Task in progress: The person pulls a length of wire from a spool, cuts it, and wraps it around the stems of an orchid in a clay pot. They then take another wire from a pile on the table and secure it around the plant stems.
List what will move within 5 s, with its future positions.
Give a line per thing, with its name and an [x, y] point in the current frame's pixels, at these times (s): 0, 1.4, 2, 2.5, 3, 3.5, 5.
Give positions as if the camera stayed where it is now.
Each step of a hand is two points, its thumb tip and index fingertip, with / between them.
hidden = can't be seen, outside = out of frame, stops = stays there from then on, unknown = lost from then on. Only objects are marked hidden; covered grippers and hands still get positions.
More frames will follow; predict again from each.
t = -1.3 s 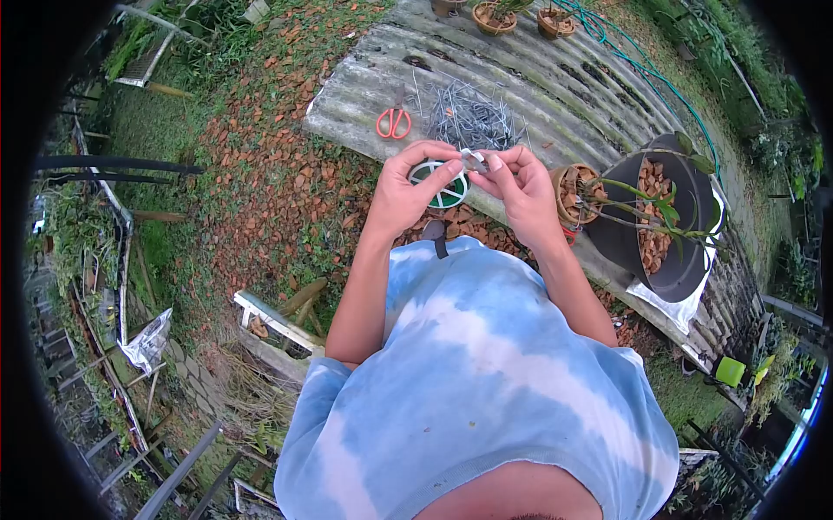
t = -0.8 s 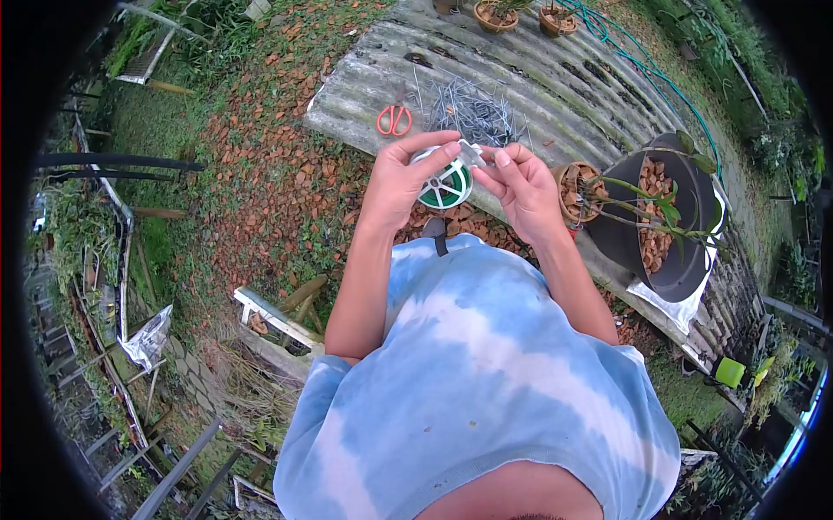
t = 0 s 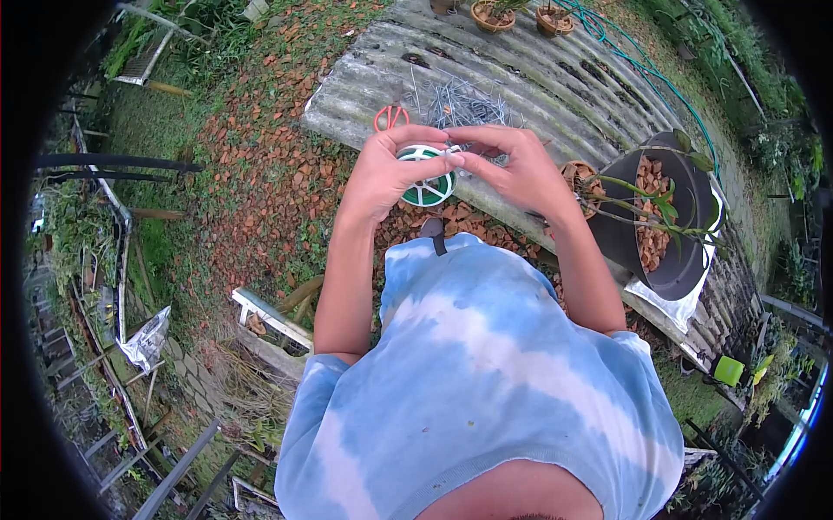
white spool of green wire: [424, 177] [426, 189] [423, 204] [419, 202] [429, 199] [438, 195] [451, 179]
left hand: [452, 162]/[445, 141] [451, 177]/[452, 166] [445, 189]/[444, 181] [440, 187]/[441, 178] [448, 182]/[450, 171] [452, 176]/[455, 155] [463, 153]/[444, 141]
right hand: [458, 154]/[455, 135] [461, 152]/[456, 161] [451, 169]/[448, 179] [448, 162]/[446, 177] [454, 157]/[455, 169] [476, 155]/[471, 161] [486, 145]/[482, 132]

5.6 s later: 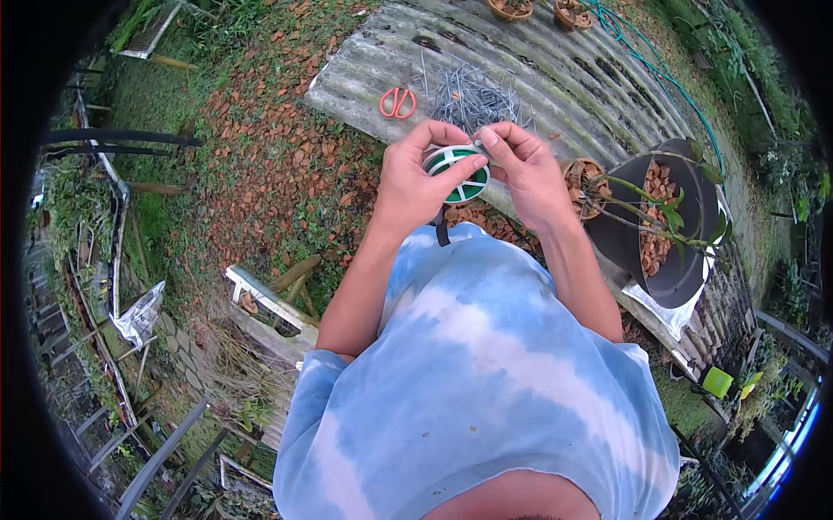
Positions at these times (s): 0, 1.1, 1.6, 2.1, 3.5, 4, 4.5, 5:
white spool of green wire: [457, 175] [423, 110] [424, 107] [423, 118] [416, 109] [436, 93] [435, 103] [439, 115]
left hand: [479, 162]/[463, 141] [453, 116]/[425, 97] [459, 114]/[420, 89] [450, 133]/[424, 103] [457, 121]/[419, 99] [460, 123]/[460, 106] [469, 125]/[473, 109] [463, 135]/[434, 88]
right hand: [485, 133]/[474, 138] [482, 125]/[473, 122] [476, 134]/[473, 123] [476, 135]/[472, 114] [477, 157]/[476, 152] [471, 148]/[468, 135] [481, 129]/[476, 131] [487, 134]/[484, 136]

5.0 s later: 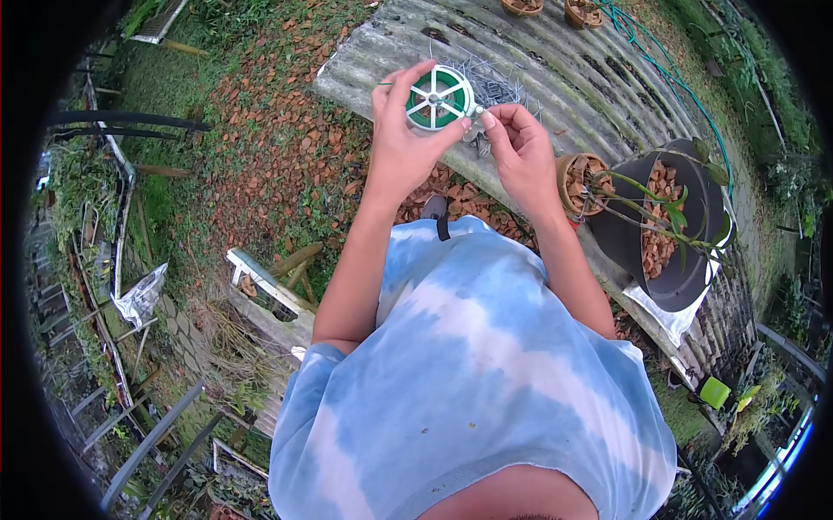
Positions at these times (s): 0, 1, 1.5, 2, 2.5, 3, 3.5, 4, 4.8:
white spool of green wire: [436, 99] [442, 176] [439, 168] [441, 164] [440, 164] [437, 165] [482, 173] [512, 162] [571, 182]
short piece of green wire: hidden hidden hidden hidden hidden [480, 162] [515, 191] [547, 215] [586, 224]
left hand: [459, 118]/[432, 71] [471, 156]/[471, 155] [471, 154]/[468, 145] [473, 157]/[460, 128] [470, 155]/[457, 132] [464, 151]/[460, 144] [489, 155]/[490, 161] [505, 154]/[499, 148] [584, 227]/[583, 219]
right hand: [484, 119]/[481, 121] [484, 149]/[484, 153] [490, 153]/[492, 158] [478, 138]/[477, 147] [474, 138]/[473, 149] [483, 163]/[480, 164] [519, 188]/[516, 194] [553, 217]/[548, 220] [587, 231]/[583, 231]

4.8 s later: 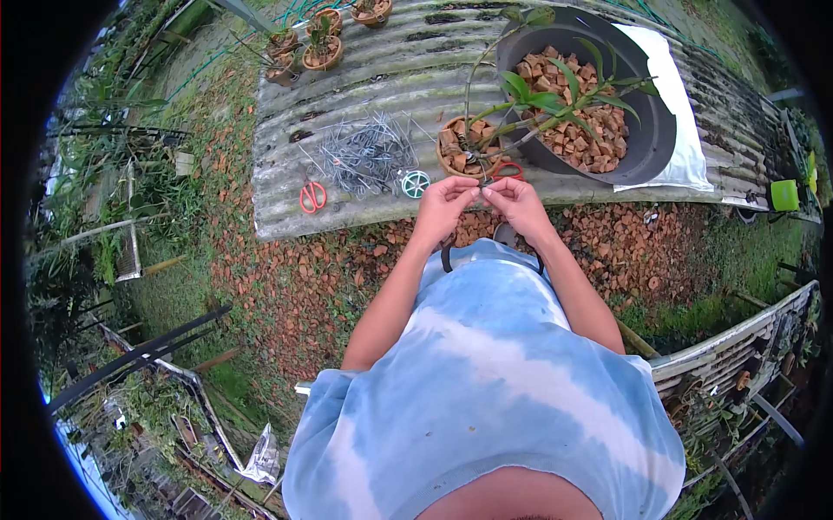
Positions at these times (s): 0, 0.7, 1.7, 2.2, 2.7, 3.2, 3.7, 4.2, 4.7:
short piece of green wire: [480, 186] [480, 167] [508, 166] [506, 155] [497, 153] [497, 157] [489, 158] stops
left hand: [478, 192]/[476, 184] [447, 169]/[447, 160] [495, 168]/[483, 129] [498, 156]/[494, 127] [492, 137]/[491, 130] [488, 139]/[486, 135] [484, 143]/[483, 138] [484, 148]/[482, 141] [477, 149]/[478, 141]
right hand: [486, 191]/[485, 193] [514, 173]/[509, 166] [517, 170]/[515, 171] [509, 155]/[506, 156] [507, 153]/[507, 153] [508, 160]/[508, 160] [500, 163]/[500, 165] [498, 164]/[496, 165] [500, 155]/[499, 156]

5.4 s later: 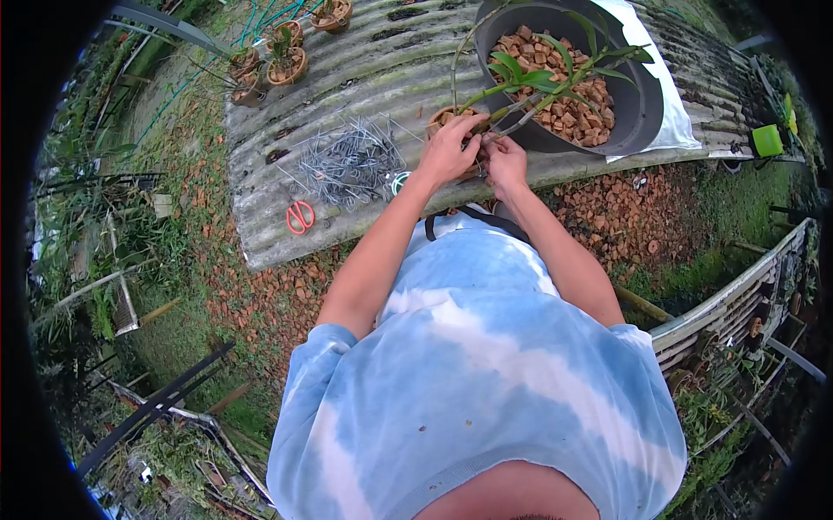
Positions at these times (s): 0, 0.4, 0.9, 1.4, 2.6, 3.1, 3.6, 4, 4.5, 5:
short piece of green wire: [483, 136] [482, 138] [484, 135] [481, 131] [472, 134] [468, 132] stops
orchid with long green stems: [514, 96] [514, 96] [514, 96] [511, 98] [504, 103] [494, 94] stops
left hand: [481, 139]/[486, 116] [477, 131]/[480, 125] [473, 132]/[472, 126] [476, 134]/[477, 120] [467, 132]/[465, 124] [464, 130]/[464, 126] [471, 133]/[466, 122] [467, 137]/[465, 126] [465, 139]/[465, 129] [460, 139]/[466, 128]
right hand: [484, 140]/[482, 139] [489, 141]/[485, 142] [496, 128]/[492, 132] [487, 127]/[480, 127] [475, 139]/[478, 132] [475, 142]/[470, 129] [475, 142]/[466, 135] [475, 142]/[468, 146] [468, 136]/[464, 133] [467, 134]/[467, 132]

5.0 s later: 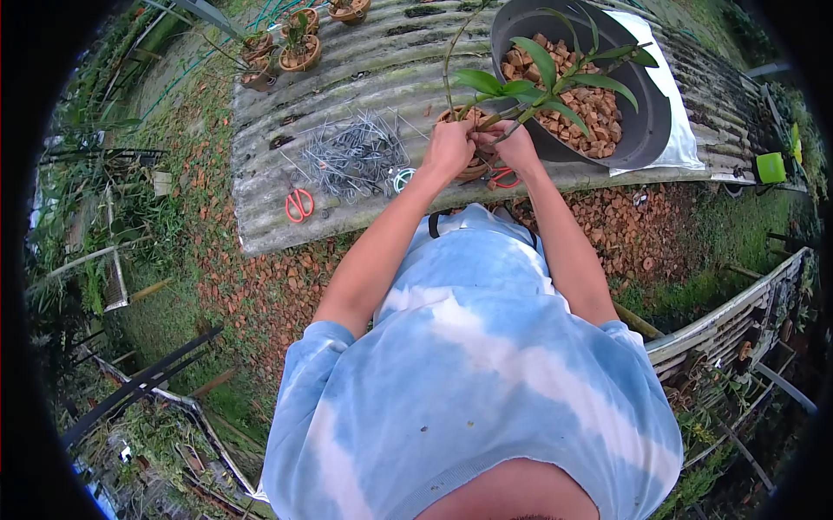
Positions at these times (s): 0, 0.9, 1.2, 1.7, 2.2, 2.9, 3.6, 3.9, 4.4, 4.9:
orchid with long green stems: [506, 100] [510, 101] [514, 99] [516, 96] [519, 98] stops

